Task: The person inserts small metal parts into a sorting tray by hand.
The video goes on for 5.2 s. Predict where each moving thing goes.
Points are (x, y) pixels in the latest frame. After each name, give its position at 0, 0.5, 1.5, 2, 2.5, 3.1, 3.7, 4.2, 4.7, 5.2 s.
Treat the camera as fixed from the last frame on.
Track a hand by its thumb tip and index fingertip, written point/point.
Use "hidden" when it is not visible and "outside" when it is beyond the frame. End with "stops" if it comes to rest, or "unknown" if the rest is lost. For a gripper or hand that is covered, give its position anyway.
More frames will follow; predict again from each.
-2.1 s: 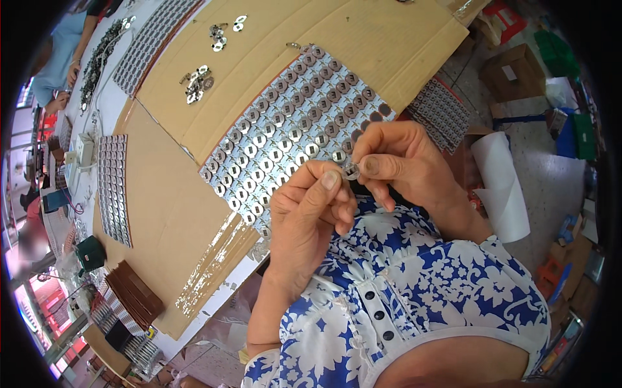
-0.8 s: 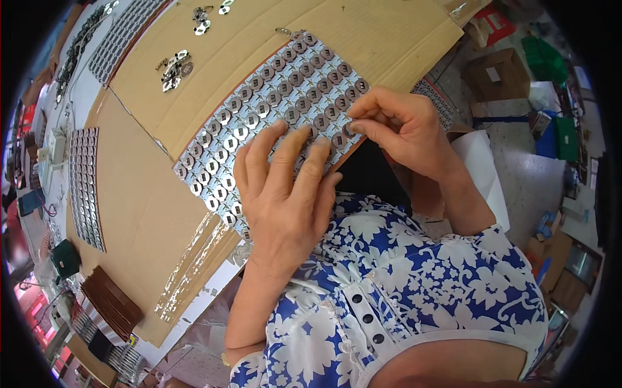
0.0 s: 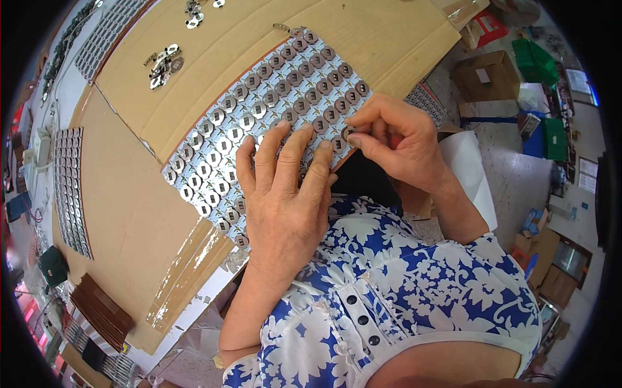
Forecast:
small round metal part: (309, 36) (309, 36) (309, 36) (309, 36) (309, 36) (309, 36) (335, 12) (345, 16) (375, 112) (353, 121)
left hand: (322, 178)/(328, 147) (323, 176)/(324, 142) (328, 181)/(326, 146) (323, 178)/(325, 143) (317, 180)/(323, 141) (329, 178)/(346, 133) (335, 175)/(345, 128) (333, 174)/(347, 129) (327, 176)/(348, 132) (328, 177)/(351, 136)
right hand: (352, 141)/(352, 128) (354, 135)/(351, 126) (349, 159)/(357, 124) (358, 135)/(350, 119) (351, 130)/(358, 129) (332, 37)/(333, 37) (334, 11)/(327, 3) (342, 15)/(337, 6) (374, 109)/(358, 104) (359, 125)/(354, 119)

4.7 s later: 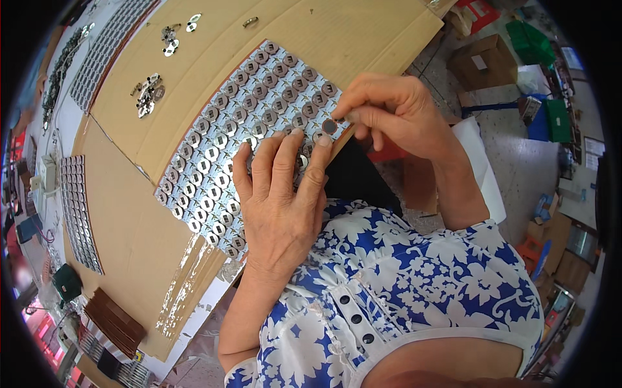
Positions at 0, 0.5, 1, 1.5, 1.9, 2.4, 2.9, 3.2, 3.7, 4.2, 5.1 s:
small round metal part: (348, 116) (326, 128) (328, 137) (326, 125) stops
small round metal part: (250, 21) (250, 21) (250, 21) (251, 18) (331, 52) (356, 106) (335, 115) (336, 114) (337, 115) (338, 115) (342, 118)
right hand: (349, 113)/(333, 110) (337, 131)/(330, 125) (346, 129)/(338, 125) (255, 19)/(258, 12) (332, 56)/(320, 46) (359, 106)/(342, 99) (335, 104)/(306, 94) (331, 105)/(312, 99) (338, 113)/(327, 109) (340, 110)/(323, 103) (351, 118)/(348, 114)

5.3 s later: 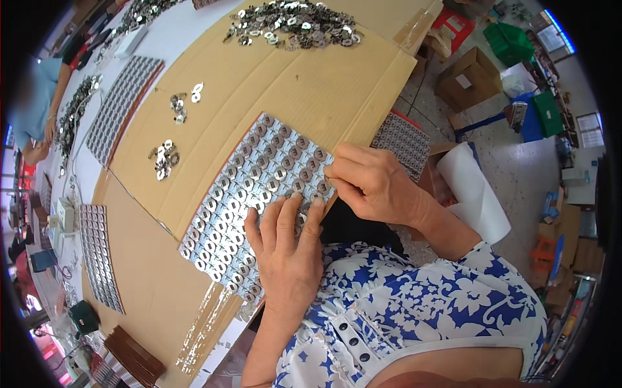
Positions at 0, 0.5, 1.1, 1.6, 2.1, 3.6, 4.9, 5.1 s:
sorting tray filled with metal discs: (257, 199) (257, 199) (257, 199) (257, 199) (257, 199) (390, 160) (415, 161) (413, 168)
light blue sorting tray with dark round slots: (121, 107) (121, 107) (121, 107) (121, 107) (121, 107) (121, 107) (113, 94) (81, 97)
small round metal part: hidden (323, 65) (323, 65) (300, 70) (318, 170) hidden hidden hidden
left hand: (312, 233)/(317, 200) (306, 239)/(301, 211) (308, 238)/(302, 211) (311, 238)/(301, 209) (304, 234)/(303, 195) (329, 273)/(325, 253) (102, 136)/(102, 136) (51, 137)/(51, 136)
right hand: (337, 172)/(336, 169) (328, 63)/(322, 56) (310, 76)/(306, 69) (299, 72)/(296, 66) (319, 171)/(315, 163) (445, 166)/(431, 153) (428, 182)/(428, 182) (438, 161)/(436, 164)

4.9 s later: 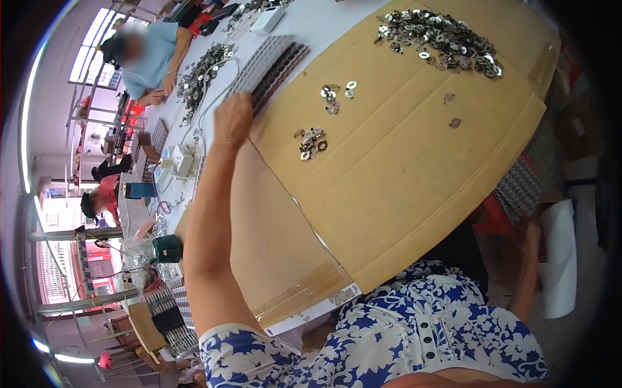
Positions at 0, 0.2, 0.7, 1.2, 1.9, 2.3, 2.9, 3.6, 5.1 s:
light blue sorting tray with dark round slots: (257, 70) (228, 68) (417, 221) (421, 195) (445, 195) stops
small round metal part: (455, 122) (455, 122) (466, 130) (442, 158) (382, 204) (391, 204) stops
small round metal part: (449, 98) (449, 98) (449, 98) (449, 98) (449, 98) (449, 98) (481, 98) (450, 126) (402, 195)
left hand: (243, 103)/(243, 102) (192, 94)/(193, 93) (369, 282)/(368, 276) (420, 259)/(425, 227) (441, 275)/(446, 235) (445, 279)/(449, 241) (438, 275)/(447, 235) (435, 274)/(442, 232) (445, 269)/(447, 228)
right hand: (524, 214)/(524, 214) (535, 194)/(533, 197) (467, 121)/(465, 114) (449, 148)/(445, 142) (395, 201)/(391, 196) (402, 206)/(396, 197) (487, 98)/(483, 92) (451, 123)/(446, 122) (378, 150)/(367, 137)

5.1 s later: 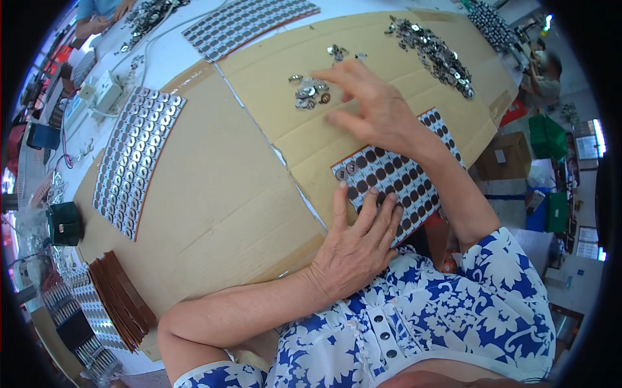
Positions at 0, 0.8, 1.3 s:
right hand: (335, 112)/(326, 95) (351, 116)/(354, 110) (360, 123)/(362, 119)

